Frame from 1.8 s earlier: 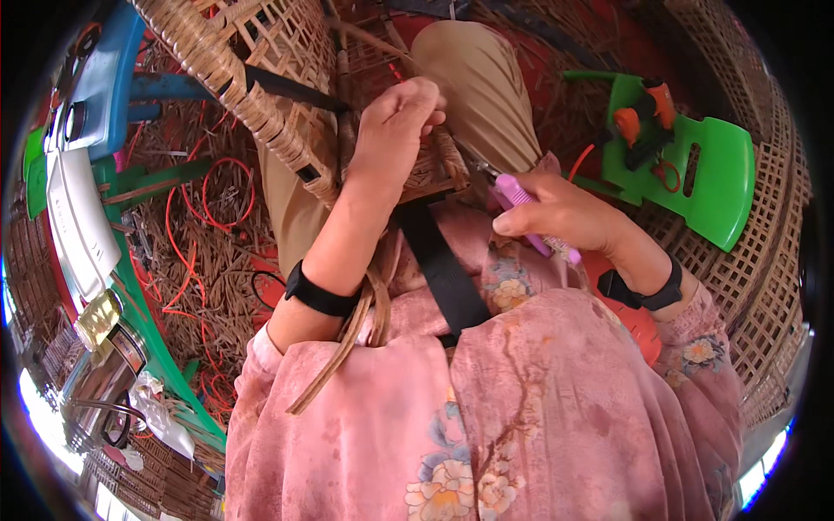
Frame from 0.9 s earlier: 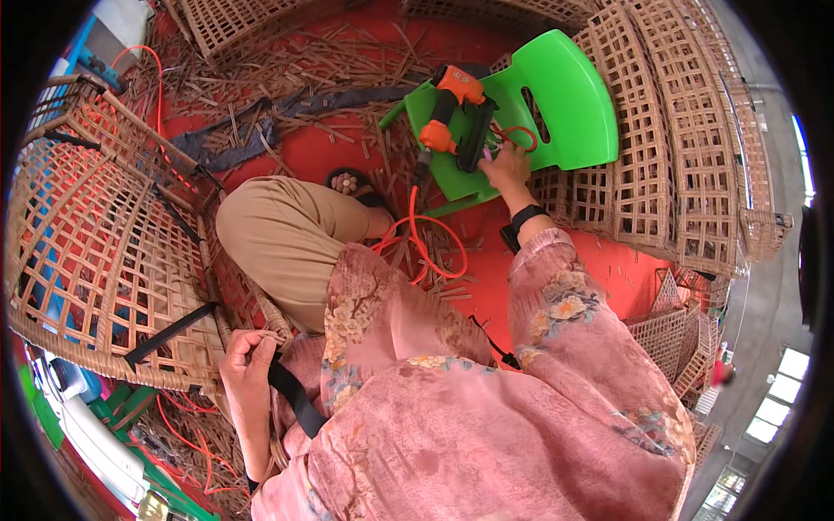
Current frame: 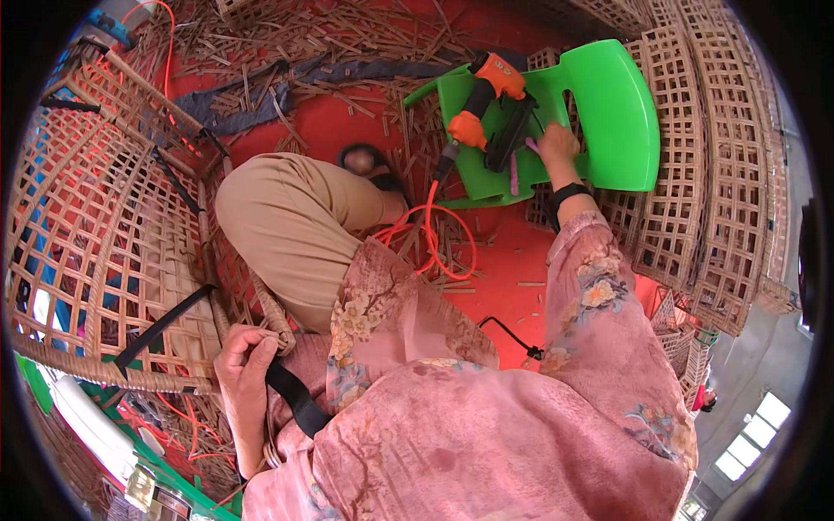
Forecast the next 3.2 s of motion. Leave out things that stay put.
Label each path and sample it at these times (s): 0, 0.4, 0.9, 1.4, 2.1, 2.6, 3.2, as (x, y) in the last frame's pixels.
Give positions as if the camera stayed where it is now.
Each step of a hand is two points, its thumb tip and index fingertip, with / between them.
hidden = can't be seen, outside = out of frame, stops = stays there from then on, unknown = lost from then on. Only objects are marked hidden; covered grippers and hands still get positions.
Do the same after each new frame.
metal weaving tool with red cord: (541, 125) (586, 140) (519, 143) (257, 385) (254, 412) stops
woven rattan frame: (130, 234) (141, 287) (154, 299) (171, 303) (170, 302) (167, 302) (159, 303)
left hand: (272, 342)/(271, 343) (286, 349)/(281, 338) (304, 361)/(296, 349) (292, 343)/(282, 339) (298, 339)/(279, 326) (286, 330)/(278, 326) (301, 357)/(290, 354)
right hand: (543, 137)/(549, 135) (587, 162)/(599, 164) (548, 192)/(534, 161) (371, 329)/(347, 305) (369, 358)/(349, 346) (367, 362)/(357, 361) (371, 373)/(343, 362)

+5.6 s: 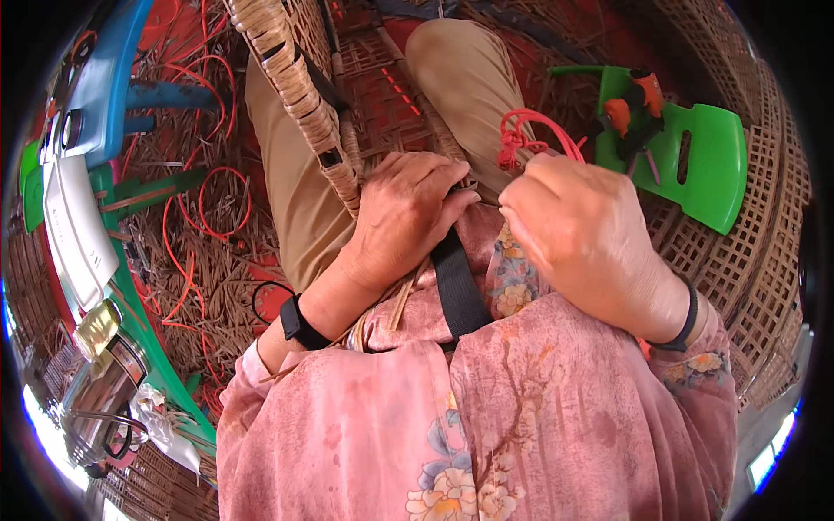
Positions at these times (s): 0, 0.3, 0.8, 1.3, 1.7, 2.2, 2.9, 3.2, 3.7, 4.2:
metal weaving tool with red cord: (508, 182) (520, 186) (535, 182) (530, 176) (527, 166) (518, 152) (517, 178) (528, 77) (522, 100) (480, 157)
woven rattan frame: (332, 78) (334, 75) (331, 61) (328, 61) (329, 62) (329, 56) (328, 55) (329, 51) (321, 65) (316, 59)
left hand: (463, 199)/(463, 170) (462, 190)/(458, 173) (453, 192)/(453, 178) (456, 191)/(453, 168) (454, 193)/(452, 170) (453, 191)/(448, 174) (459, 184)/(441, 183) (457, 185)/(431, 148) (465, 181)/(437, 140) (440, 141)/(439, 124)
right hand: (524, 212)/(528, 207) (532, 190)/(539, 187) (531, 176)/(544, 178) (530, 175)/(538, 173) (529, 161)/(538, 155) (529, 149)/(527, 141) (538, 182)/(543, 157) (577, 98)/(545, 70) (523, 141)/(497, 112) (475, 155)/(472, 169)

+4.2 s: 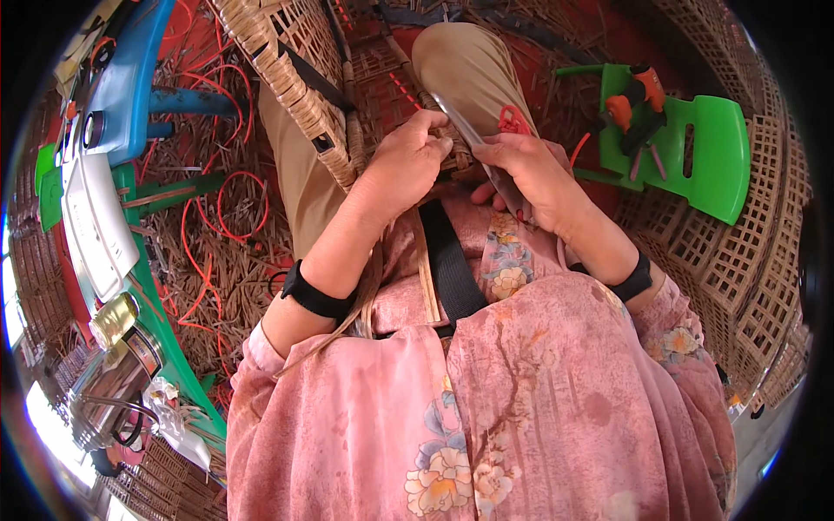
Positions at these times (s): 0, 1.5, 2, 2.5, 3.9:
metal weaving tool with red cord: (482, 151) (486, 157) (475, 146) (481, 144) (546, 84)
woven rattan frame: (328, 65) (331, 67) (328, 68) (323, 71) (298, 8)
left hand: (445, 138)/(444, 123) (471, 154)/(451, 125) (459, 138)/(442, 122) (473, 163)/(440, 120) (443, 164)/(429, 136)
right hand: (477, 149)/(476, 163) (486, 139)/(468, 154) (466, 177)/(459, 145) (477, 178)/(467, 152) (545, 115)/(536, 97)

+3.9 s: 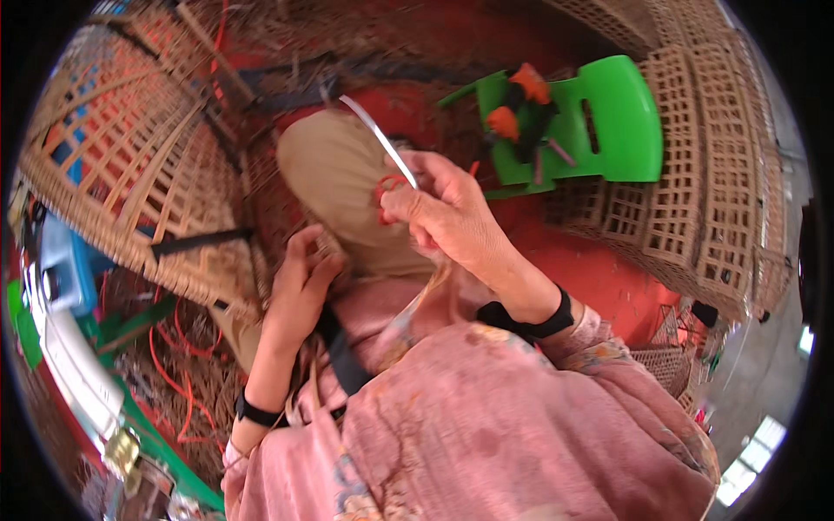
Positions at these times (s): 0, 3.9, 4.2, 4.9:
orange pneumatic nail gun: (521, 109) (348, 220) (350, 218) (449, 183)
woven rattan frame: (169, 156) hidden (224, 252) (224, 260)
right hand: (397, 191)/(391, 168) (327, 235)/(356, 212) (324, 228)/(355, 224) (434, 178)/(442, 171)

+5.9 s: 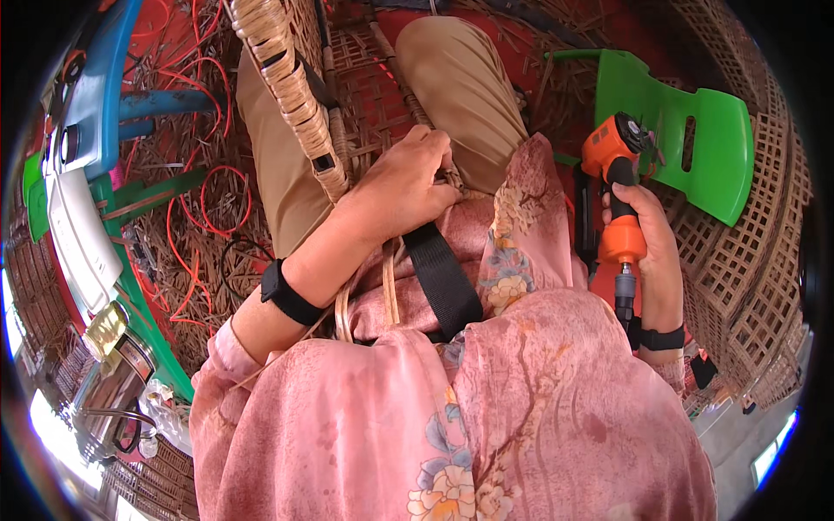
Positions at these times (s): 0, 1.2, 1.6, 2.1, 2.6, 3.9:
orange pneumatic nail gun: (614, 185) (644, 142) (626, 96) stops
woven rattan frame: (319, 72) outside outside (360, 22) (330, 45) (349, 116)
left hand: (449, 190)/(442, 163) (441, 196)/(434, 173) (436, 192)/(431, 170) outside outside unknown
right hand: (616, 185)/(614, 187) (627, 151)/(622, 131) (603, 83)/(625, 84) (650, 125)/(663, 127) (645, 128)/(654, 138) (547, 211)/(527, 182)

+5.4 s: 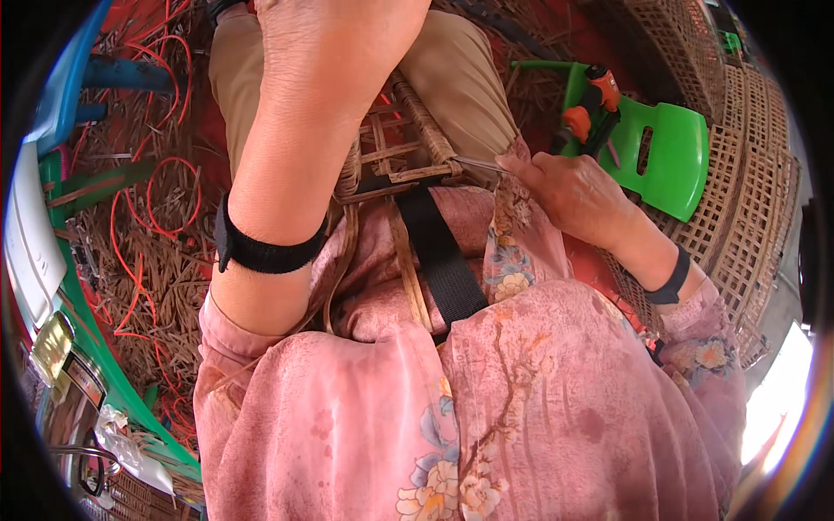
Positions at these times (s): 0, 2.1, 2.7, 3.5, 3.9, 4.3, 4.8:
metal weaving tool with red cord: (493, 167) (591, 132) hidden hidden hidden hidden hidden
woven rattan frame: (380, 117) outside (362, 16) outside outside outside outside
right hand: (538, 194)/(513, 162) (582, 149)/(578, 141) (538, 107)/(542, 56) (508, 97)/(506, 38) (443, 121)/(456, 43) (468, 16)/(435, 11) unknown

